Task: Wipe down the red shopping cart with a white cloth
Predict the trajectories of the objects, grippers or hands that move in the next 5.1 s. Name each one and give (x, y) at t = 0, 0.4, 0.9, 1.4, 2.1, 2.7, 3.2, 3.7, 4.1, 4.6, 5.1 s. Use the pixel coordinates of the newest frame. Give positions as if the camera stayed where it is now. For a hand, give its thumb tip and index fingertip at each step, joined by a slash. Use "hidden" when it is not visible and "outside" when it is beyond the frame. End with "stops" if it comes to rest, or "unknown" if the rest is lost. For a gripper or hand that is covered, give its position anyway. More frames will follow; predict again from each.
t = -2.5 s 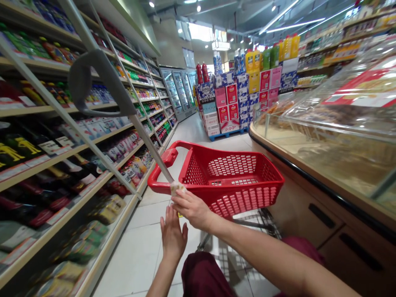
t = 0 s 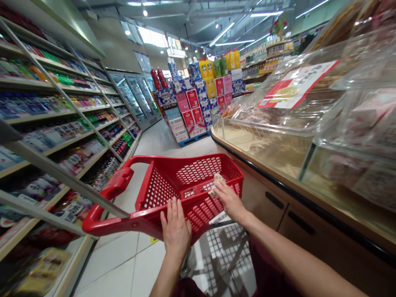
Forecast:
white cloth: (216, 182) (210, 186) (226, 177) (228, 177) (229, 176) (206, 186) (212, 183) (228, 175) (219, 180) (198, 189) (168, 202)
left hand: (185, 217)/(180, 199) (186, 218)/(180, 199) (187, 218)/(181, 200) (188, 219)/(182, 200) (189, 218)/(184, 199) (190, 218)/(184, 199) (192, 219)/(186, 199) (192, 219)/(186, 200) (193, 219)/(186, 199) (160, 225)/(156, 206) (114, 235)/(102, 220)
right hand: (228, 192)/(219, 185) (224, 192)/(215, 187) (229, 190)/(220, 182) (226, 190)/(217, 182) (227, 189)/(219, 181) (219, 195)/(209, 188) (221, 193)/(211, 186) (226, 188)/(217, 180) (218, 193)/(208, 185) (205, 199)/(194, 190) (175, 208)/(163, 202)

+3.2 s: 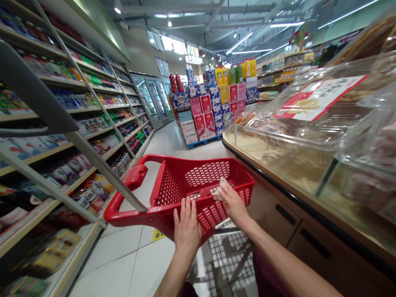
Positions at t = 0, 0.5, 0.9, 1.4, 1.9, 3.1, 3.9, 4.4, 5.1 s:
red shopping cart: (191, 193) (192, 193) (192, 193) (192, 197) (189, 197) (183, 199) (187, 196) stops
white cloth: (220, 188) (237, 182) (228, 185) (207, 192) (177, 201) (106, 191) (134, 212) (152, 204) (162, 226)
left hand: (198, 221)/(194, 201) (199, 222)/(194, 201) (200, 222)/(194, 201) (168, 222)/(166, 203) (127, 225)/(118, 209) (128, 234)/(127, 210) (133, 231)/(133, 207) stops
right hand: (229, 199)/(219, 191) (234, 195)/(226, 186) (226, 199)/(217, 189) (213, 203)/(203, 193) (183, 208)/(173, 200) (125, 207)/(109, 209) (145, 220)/(133, 218) (162, 228)/(151, 226) (164, 243)/(156, 241)

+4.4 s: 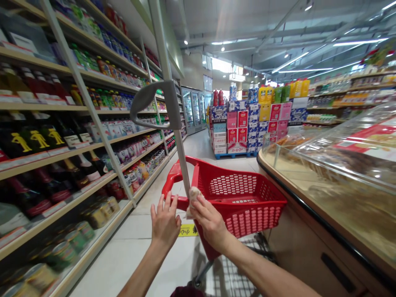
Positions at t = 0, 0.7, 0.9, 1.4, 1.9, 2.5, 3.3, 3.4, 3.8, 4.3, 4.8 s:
red shopping cart: (222, 202) (222, 202) (222, 202) (222, 203) (221, 201) (221, 204) (227, 217) (226, 221) (228, 255) (222, 248) (210, 255)
white cloth: (193, 198) (197, 221) (191, 204) (195, 197) (193, 205) (201, 220) (218, 212) (240, 212) (261, 236) (273, 234) (252, 197)
left hand: (175, 215)/(178, 196) (175, 215)/(178, 197) (175, 214)/(177, 196) (177, 214)/(178, 196) (175, 215)/(178, 197) (174, 214)/(178, 199) (191, 229)/(190, 231) (200, 239)/(199, 240) (211, 238)/(215, 230) (228, 238)/(225, 223) (244, 246)/(243, 243)
right hand: (199, 223)/(190, 217) (198, 237)/(190, 233) (198, 220)/(190, 212) (203, 214)/(195, 204) (202, 223)/(193, 215) (210, 216)/(201, 206) (227, 221)/(216, 210) (238, 220)/(226, 209) (274, 242)/(261, 221) (275, 264)/(253, 249) (267, 214)/(246, 209)

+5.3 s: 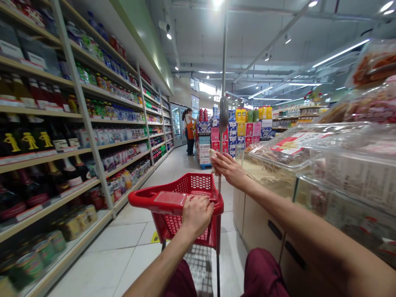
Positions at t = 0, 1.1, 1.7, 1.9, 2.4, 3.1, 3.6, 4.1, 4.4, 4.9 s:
red shopping cart: (184, 207) (199, 200) (192, 201) (193, 202) (190, 202) (195, 201) (192, 203) (193, 203) (194, 202) (200, 202)
white cloth: (214, 158) (223, 188) (218, 199) (216, 197) (210, 192) (189, 186) (186, 183) (196, 185) (170, 187) (179, 184)
left hand: (213, 202)/(214, 203) (228, 190)/(223, 177) (225, 213)/(230, 207) (217, 213)/(224, 207) (212, 213)/(216, 205) (195, 198)/(199, 189) (193, 198)/(196, 190) (195, 199)/(198, 191) (180, 194)/(183, 186) (183, 193)/(184, 187)
right hand: (220, 178)/(211, 173) (232, 198)/(222, 183) (233, 197)/(225, 192) (228, 195)/(219, 191) (218, 195)/(215, 184) (224, 189)/(222, 179) (218, 193)/(216, 184) (219, 196)/(215, 193) (224, 195)/(220, 193) (229, 195)/(226, 192)

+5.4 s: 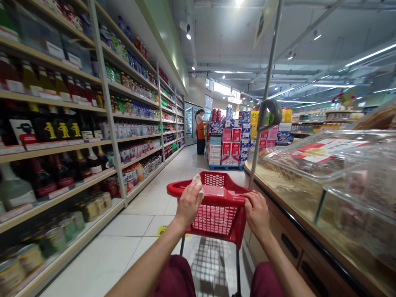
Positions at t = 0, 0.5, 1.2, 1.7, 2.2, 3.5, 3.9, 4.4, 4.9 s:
white cloth: (198, 183) (190, 183) (222, 184) (233, 190) (228, 188) (221, 183) (217, 184) (199, 179) (193, 178)
left hand: (196, 193)/(198, 185) (188, 190)/(190, 184) (218, 193)/(221, 186) (229, 199)/(234, 191) (229, 195)/(233, 187) (220, 192)/(224, 186) (215, 193)/(217, 184) (203, 186)/(205, 183) (190, 183)/(192, 180)

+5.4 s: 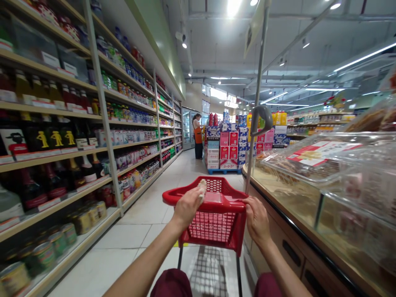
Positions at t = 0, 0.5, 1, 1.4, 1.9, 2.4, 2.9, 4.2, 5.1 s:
white cloth: (202, 188) (201, 186) (223, 190) (236, 200) (231, 196) (202, 186) (197, 186) (197, 186) (207, 192)
left hand: (201, 196)/(204, 190) (205, 192)/(207, 188) (227, 199)/(230, 193) (234, 201)/(236, 196) (234, 203)/(236, 198) (205, 194)/(208, 188) (200, 193)/(204, 191) (197, 195)/(202, 191) (205, 202)/(209, 195)

